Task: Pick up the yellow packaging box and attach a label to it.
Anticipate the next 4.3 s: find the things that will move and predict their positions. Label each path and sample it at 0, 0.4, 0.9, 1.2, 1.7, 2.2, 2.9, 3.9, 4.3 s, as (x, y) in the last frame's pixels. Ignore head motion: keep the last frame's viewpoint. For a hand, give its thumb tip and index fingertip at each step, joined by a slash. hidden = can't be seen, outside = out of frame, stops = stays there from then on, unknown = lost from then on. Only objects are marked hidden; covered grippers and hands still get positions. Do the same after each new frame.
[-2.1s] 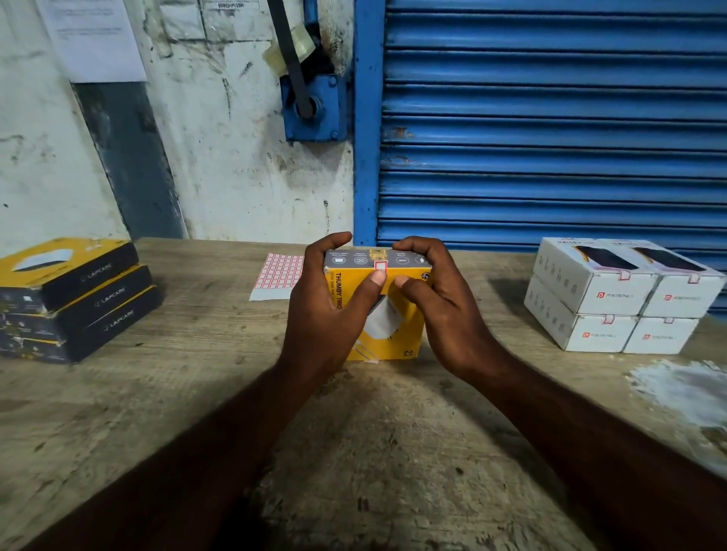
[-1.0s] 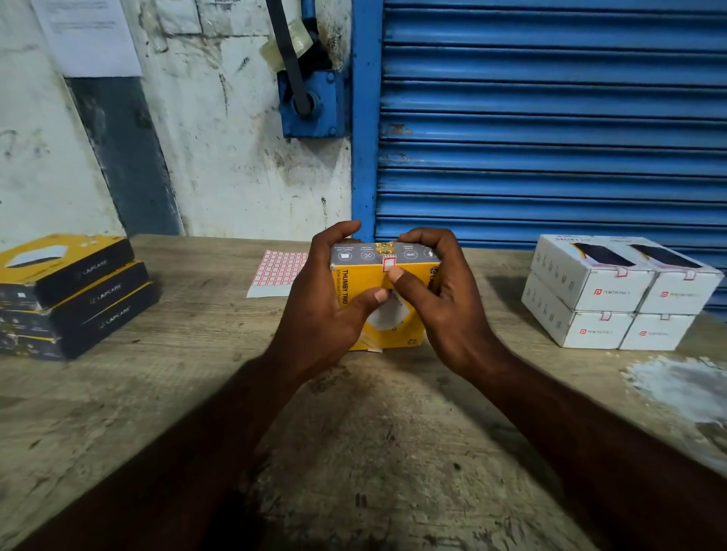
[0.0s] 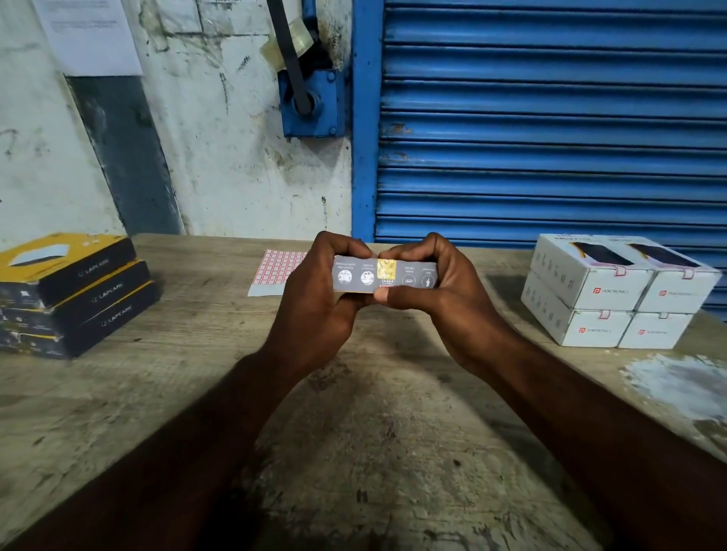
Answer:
left hand: (380, 291)/(363, 251) (380, 295)/(364, 253) (378, 300)/(361, 254) (373, 291)/(353, 243) (378, 280)/(357, 234) (351, 265)/(355, 232) (376, 281)/(357, 241) (360, 270)/(348, 229) (352, 257)/(346, 229)
right hand: (380, 301)/(404, 265) (384, 299)/(404, 265) (380, 278)/(395, 261) (388, 263)/(395, 241) (391, 274)/(396, 255) (376, 280)/(395, 257) (398, 265)/(396, 258) (379, 280)/(404, 256) (384, 272)/(408, 243)

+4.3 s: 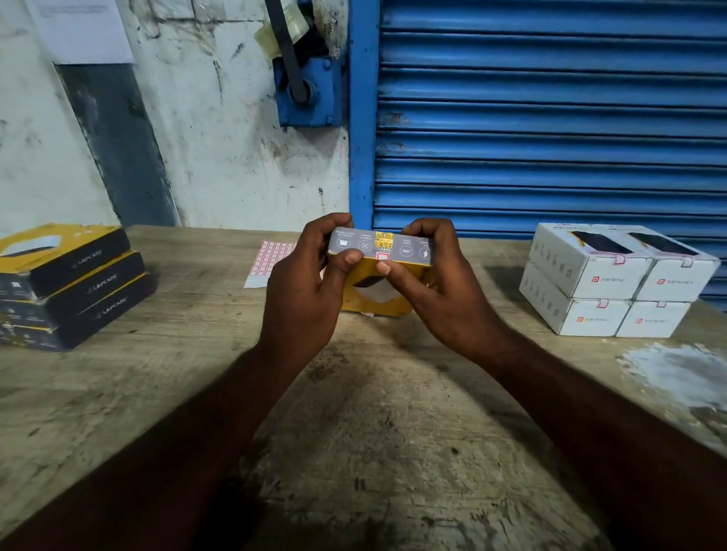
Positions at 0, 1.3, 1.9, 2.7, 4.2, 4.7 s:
yellow packaging box: (381, 270) (379, 270) (375, 260) (377, 255) (393, 258) (381, 257)
left hand: (349, 246)/(343, 217) (363, 247)/(345, 212) (355, 263)/(345, 226) (376, 264)/(350, 232) (356, 265)/(337, 231) (343, 248)/(324, 244)
right hand: (381, 261)/(405, 231) (383, 279)/(405, 236) (378, 276)/(400, 238) (392, 263)/(401, 242) (415, 233)/(439, 223) (413, 245)/(431, 236)

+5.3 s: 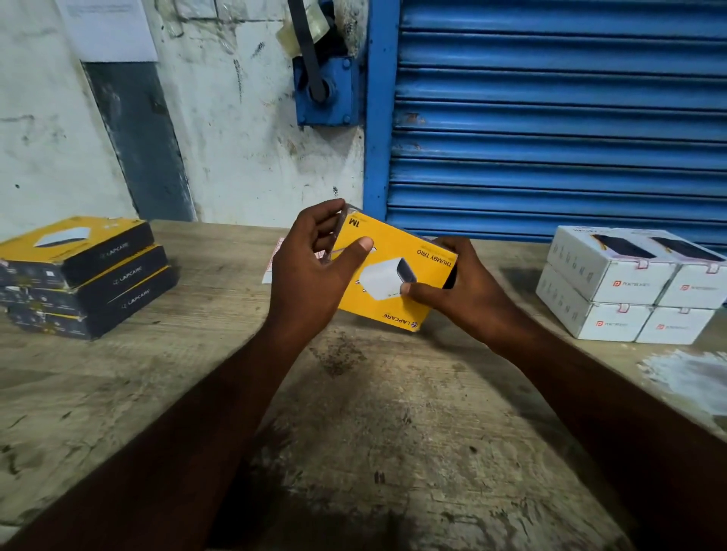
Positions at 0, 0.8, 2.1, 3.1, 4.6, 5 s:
small red-bordered white label: hidden (359, 248) (395, 250) stops
left hand: (364, 241)/(339, 205) (391, 254)/(372, 207) (394, 260)/(382, 221) (393, 263)/(372, 214) (395, 268)/(377, 219) (394, 266)/(377, 217)
right hand: (402, 287)/(429, 248) (403, 272)/(420, 241) (418, 255)/(435, 213) (401, 261)/(408, 243) (409, 251)/(410, 247) (411, 247)/(408, 242)

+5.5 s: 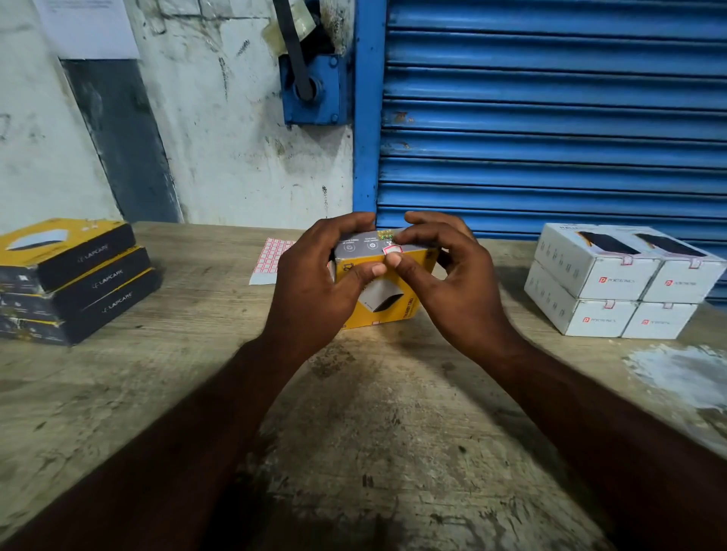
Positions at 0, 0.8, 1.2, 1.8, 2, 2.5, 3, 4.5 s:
right hand: (393, 253)/(396, 239) (397, 257)/(399, 247) (399, 258)/(399, 247) (400, 247)/(407, 245) (400, 247)/(403, 242) (397, 245)/(398, 224) (399, 241)/(399, 232) (414, 248)/(390, 249)

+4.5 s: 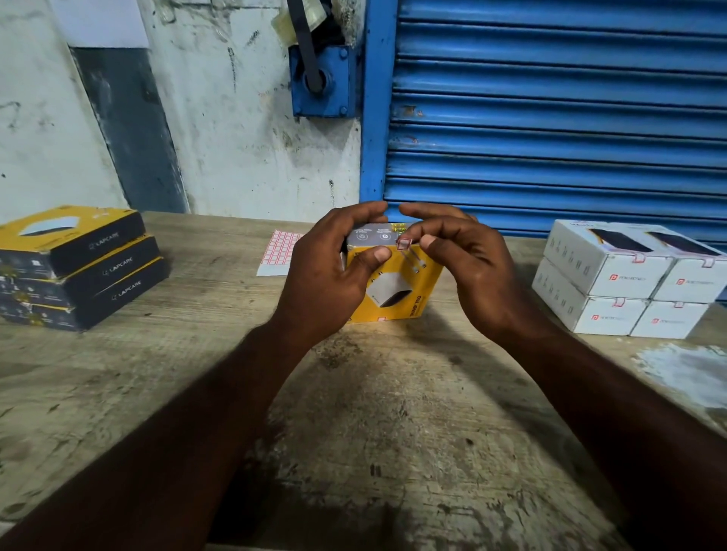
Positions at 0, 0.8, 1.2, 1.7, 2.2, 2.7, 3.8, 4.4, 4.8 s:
yellow packaging box: (391, 274) (391, 274) (390, 273) (391, 274) (392, 275) (392, 274) (392, 294) stops
left hand: (382, 246)/(376, 203) (380, 246)/(376, 205) (380, 245)/(375, 203) (379, 245)/(377, 205) (381, 246)/(376, 204) (382, 247)/(379, 204) (381, 234)/(365, 196) (373, 248)/(362, 190) (376, 239)/(361, 190)
right hand: (425, 241)/(401, 242) (424, 247)/(401, 245) (423, 248)/(403, 251) (422, 249)/(400, 247) (401, 257)/(400, 248) (402, 256)/(405, 250) (412, 248)/(413, 214) (401, 238)/(415, 209) (402, 240)/(417, 209)

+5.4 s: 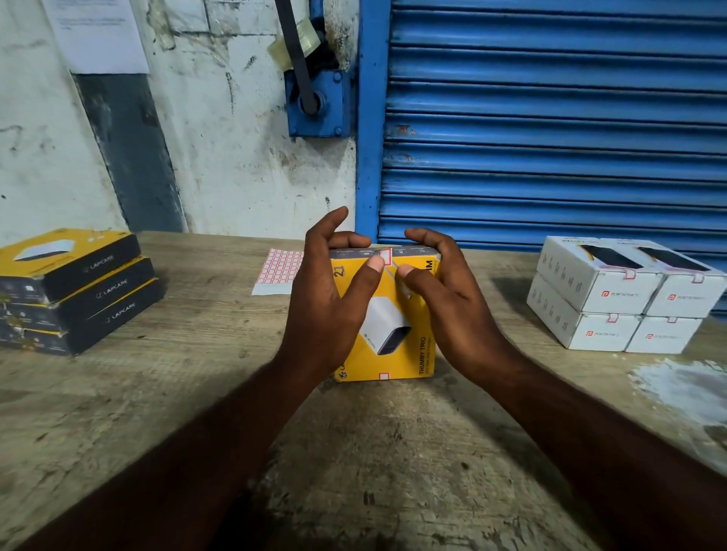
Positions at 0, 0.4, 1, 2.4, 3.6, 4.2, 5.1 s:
yellow packaging box: (385, 315) (386, 315) (386, 316) (383, 289) (380, 292) (385, 292) (385, 286)
small red-bordered white label: (386, 257) (389, 258) (388, 258) (383, 268) (383, 263) (393, 264) (395, 273)
left hand: (378, 255)/(347, 212) (365, 269)/(349, 213) (371, 261)/(350, 212) (377, 266)/(361, 213) (351, 235)/(355, 232) (368, 248)/(360, 235) (388, 258)/(359, 237)
right hand: (404, 267)/(406, 235) (392, 265)/(407, 235) (394, 264)/(407, 238) (388, 285)/(409, 235) (392, 278)/(387, 250) (398, 267)/(403, 238) (409, 261)/(409, 253)

